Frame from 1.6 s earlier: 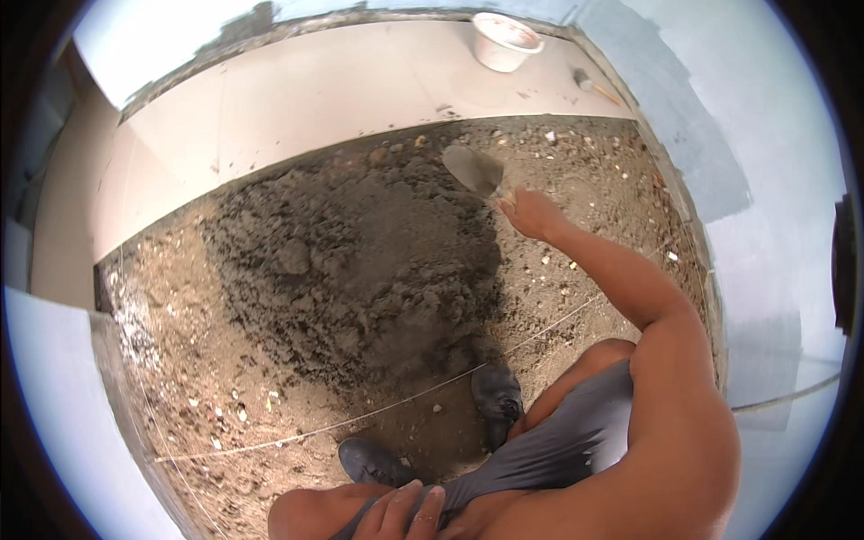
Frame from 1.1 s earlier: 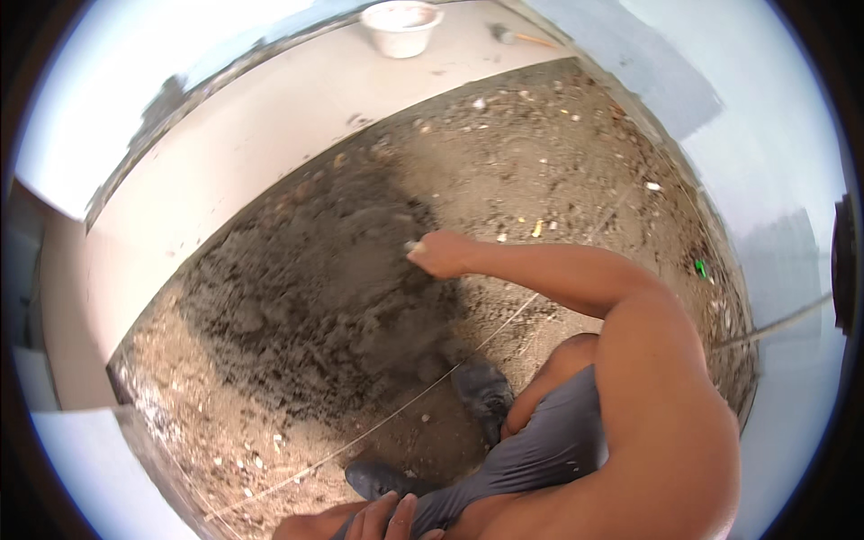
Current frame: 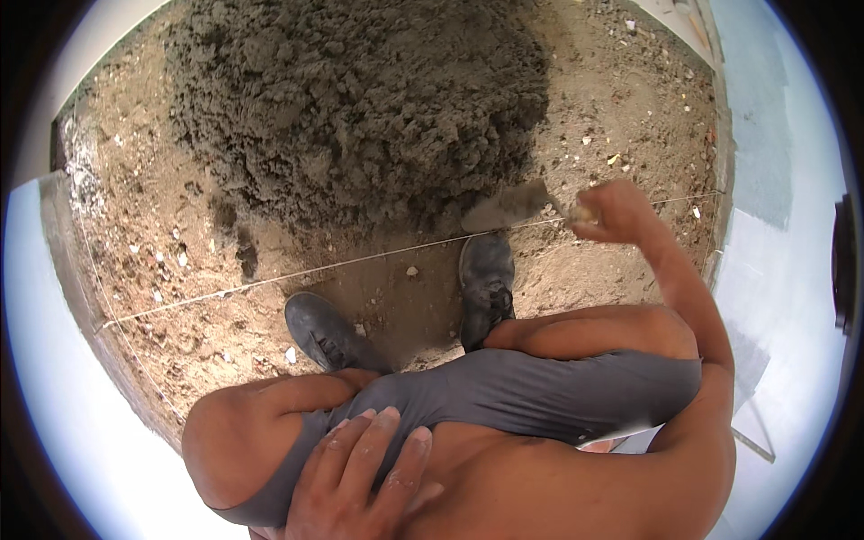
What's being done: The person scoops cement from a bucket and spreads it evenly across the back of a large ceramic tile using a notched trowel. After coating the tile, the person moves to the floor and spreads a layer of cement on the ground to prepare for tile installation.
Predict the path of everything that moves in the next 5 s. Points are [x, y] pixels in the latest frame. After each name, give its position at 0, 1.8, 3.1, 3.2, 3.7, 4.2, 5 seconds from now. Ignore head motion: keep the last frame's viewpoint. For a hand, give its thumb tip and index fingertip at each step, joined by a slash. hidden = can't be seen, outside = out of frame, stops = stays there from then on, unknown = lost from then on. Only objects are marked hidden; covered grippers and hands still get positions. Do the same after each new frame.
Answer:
metal trowel with wooden handle: [524, 204] [349, 7] [233, 175] [247, 213] [244, 210] [225, 130] [293, 69]
left hand: [425, 490]/[421, 436] [405, 510]/[391, 471] [426, 534]/[404, 492] [429, 537]/[407, 495] [429, 534]/[417, 496] [417, 521]/[411, 485] [429, 536]/[409, 472]
right hand: [574, 217]/[591, 211] [396, 50]/[433, 47] [301, 215]/[304, 180] [305, 232]/[306, 199] [313, 232]/[307, 200] [285, 133]/[285, 102] [301, 91]/[325, 101]

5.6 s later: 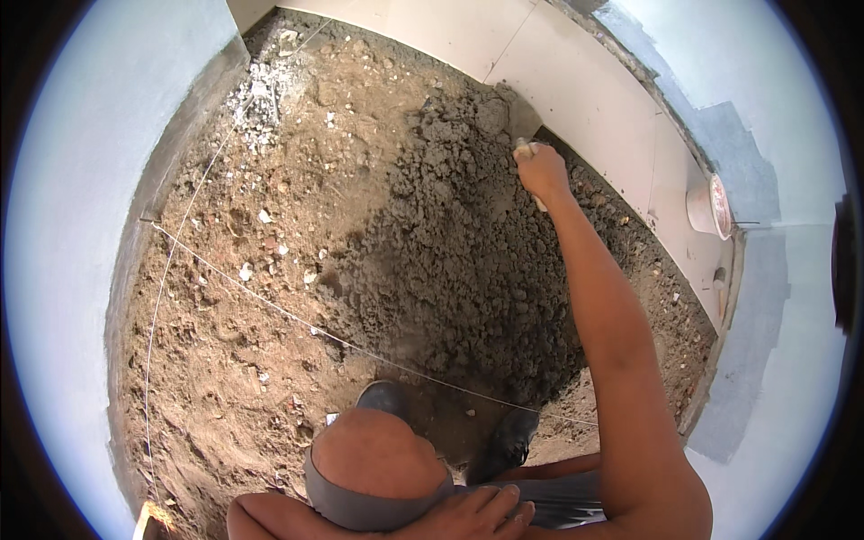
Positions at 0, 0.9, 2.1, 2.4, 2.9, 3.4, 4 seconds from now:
metal trowel with wooden handle: [518, 124] [513, 132] [528, 96] [525, 97] [498, 129] [479, 192] [554, 207]
left hand: outside/[526, 506] outside/[520, 503] [493, 535]/[515, 489] [494, 538]/[518, 488] [499, 537]/[522, 486] outside/[525, 497] outside/[534, 527]
right hand: [521, 152]/[528, 157] [526, 146]/[538, 151] [547, 118]/[560, 116] [545, 126]/[555, 117] [527, 150]/[538, 150] [501, 224]/[513, 215] [557, 236]/[572, 233]

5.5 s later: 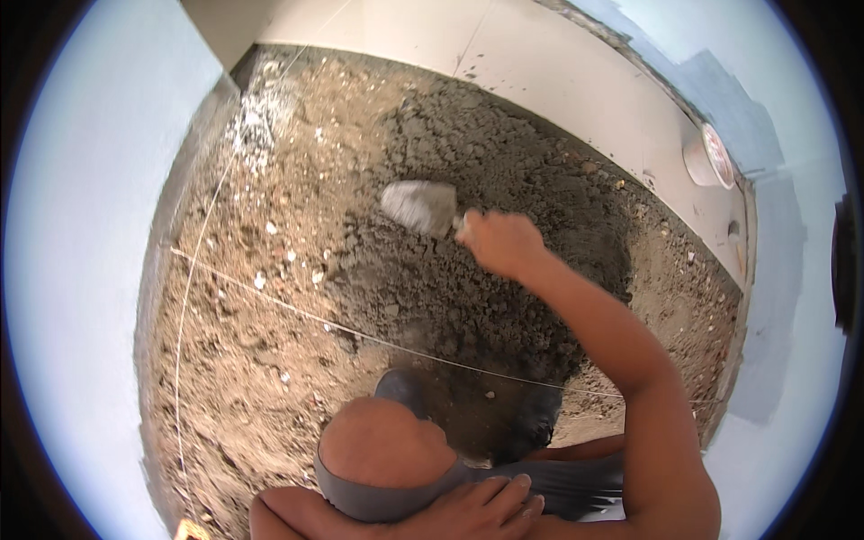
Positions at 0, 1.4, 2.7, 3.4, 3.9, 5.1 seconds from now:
metal trowel with wooden handle: [432, 212] [581, 307] [595, 238] [576, 222] [595, 216] [594, 284]
left hand: outside/[538, 501] [519, 477]/[514, 442] [547, 490]/[546, 448] [558, 476]/[554, 436] [554, 479]/[552, 437] [547, 495]/[553, 455]
right hand: [464, 237]/[481, 228] [592, 323]/[595, 336] [613, 265]/[620, 269] [583, 241]/[584, 244] [607, 236]/[612, 243] [597, 326]/[608, 328]

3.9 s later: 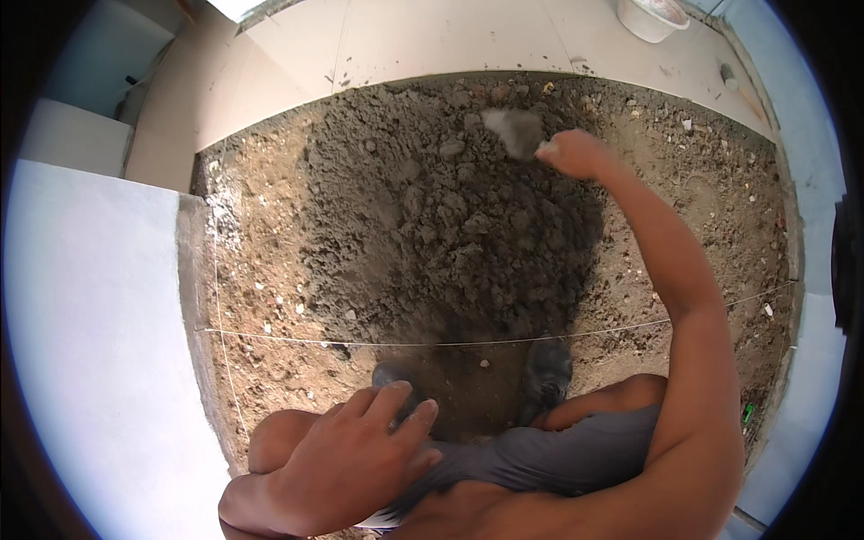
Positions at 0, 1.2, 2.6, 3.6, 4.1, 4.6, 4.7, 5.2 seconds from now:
metal trowel with wooden handle: [521, 136] [541, 210] [492, 232] [526, 219] [440, 277] [361, 316] [358, 301] [399, 313]
left hand: [436, 460]/[430, 412] [442, 477]/[442, 432] [446, 489]/[454, 459] [444, 495]/[439, 463] [447, 502]/[436, 464] [466, 489]/[453, 448] [464, 492]/[450, 451] [455, 502]/[443, 459]
right hand: [541, 150]/[561, 153] [562, 256]/[586, 251] [507, 218]/[534, 220] [544, 241]/[559, 230] [457, 287]/[470, 271] [383, 304]/[397, 308] [392, 301]/[398, 288] [429, 308]/[439, 294]

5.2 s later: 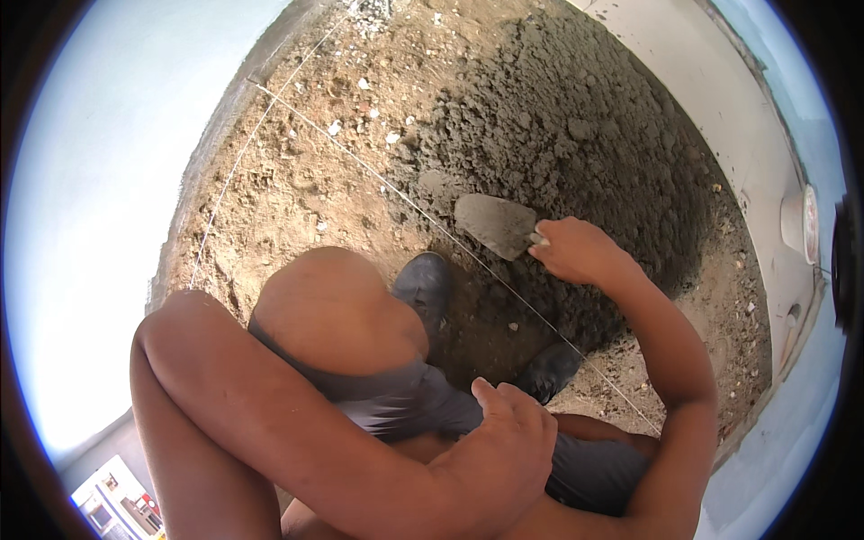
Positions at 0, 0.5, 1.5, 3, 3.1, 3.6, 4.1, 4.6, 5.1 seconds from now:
metal trowel with wooden handle: [504, 228] [563, 270] [549, 166] [462, 191] [459, 197] [588, 97] [663, 162] [609, 70] [605, 63]
left hand: [509, 473]/[519, 421] [503, 482]/[515, 432] [505, 479]/[511, 439] [480, 459]/[490, 419] [482, 464]/[495, 419] [505, 468]/[524, 418] [494, 452]/[511, 401] [507, 435]/[518, 389] [519, 414]/[526, 368]
right hand: [539, 251]/[550, 245] [583, 295]/[581, 314] [599, 198]/[591, 181] [478, 215]/[492, 226] [487, 224]/[504, 223] [605, 126]/[618, 130] [657, 181]/[666, 191] [612, 94]/[623, 101] [633, 85]/[641, 80]

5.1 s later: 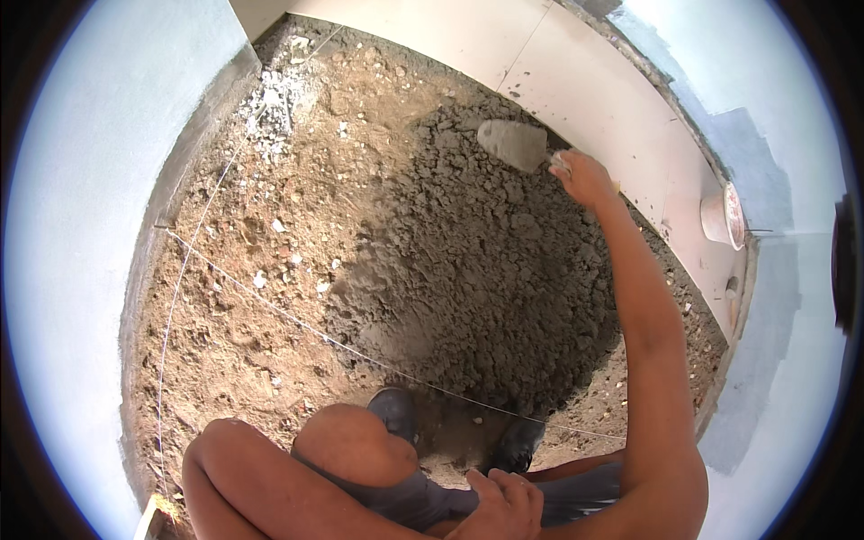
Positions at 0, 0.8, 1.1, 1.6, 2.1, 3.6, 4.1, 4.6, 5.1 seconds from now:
metal trowel with wooden handle: [522, 147] [477, 191] [444, 227] [554, 217] [474, 276] [591, 346] [570, 255] [559, 353] [523, 395]
left hand: [521, 517]/[514, 484] [528, 526]/[521, 495] [532, 536]/[527, 505] outside/[516, 516] outside/[515, 524] outside/[512, 520] [495, 530]/[495, 509] outside/[502, 517] outside/[509, 517]
right hand: [554, 168]/[560, 157] [497, 199]/[500, 218] [462, 235]/[470, 255] [566, 236]/[576, 235] [482, 279]/[474, 279] [612, 372]/[606, 371] [577, 285]/[581, 281] [580, 382]/[582, 368] [565, 405]/[560, 399]

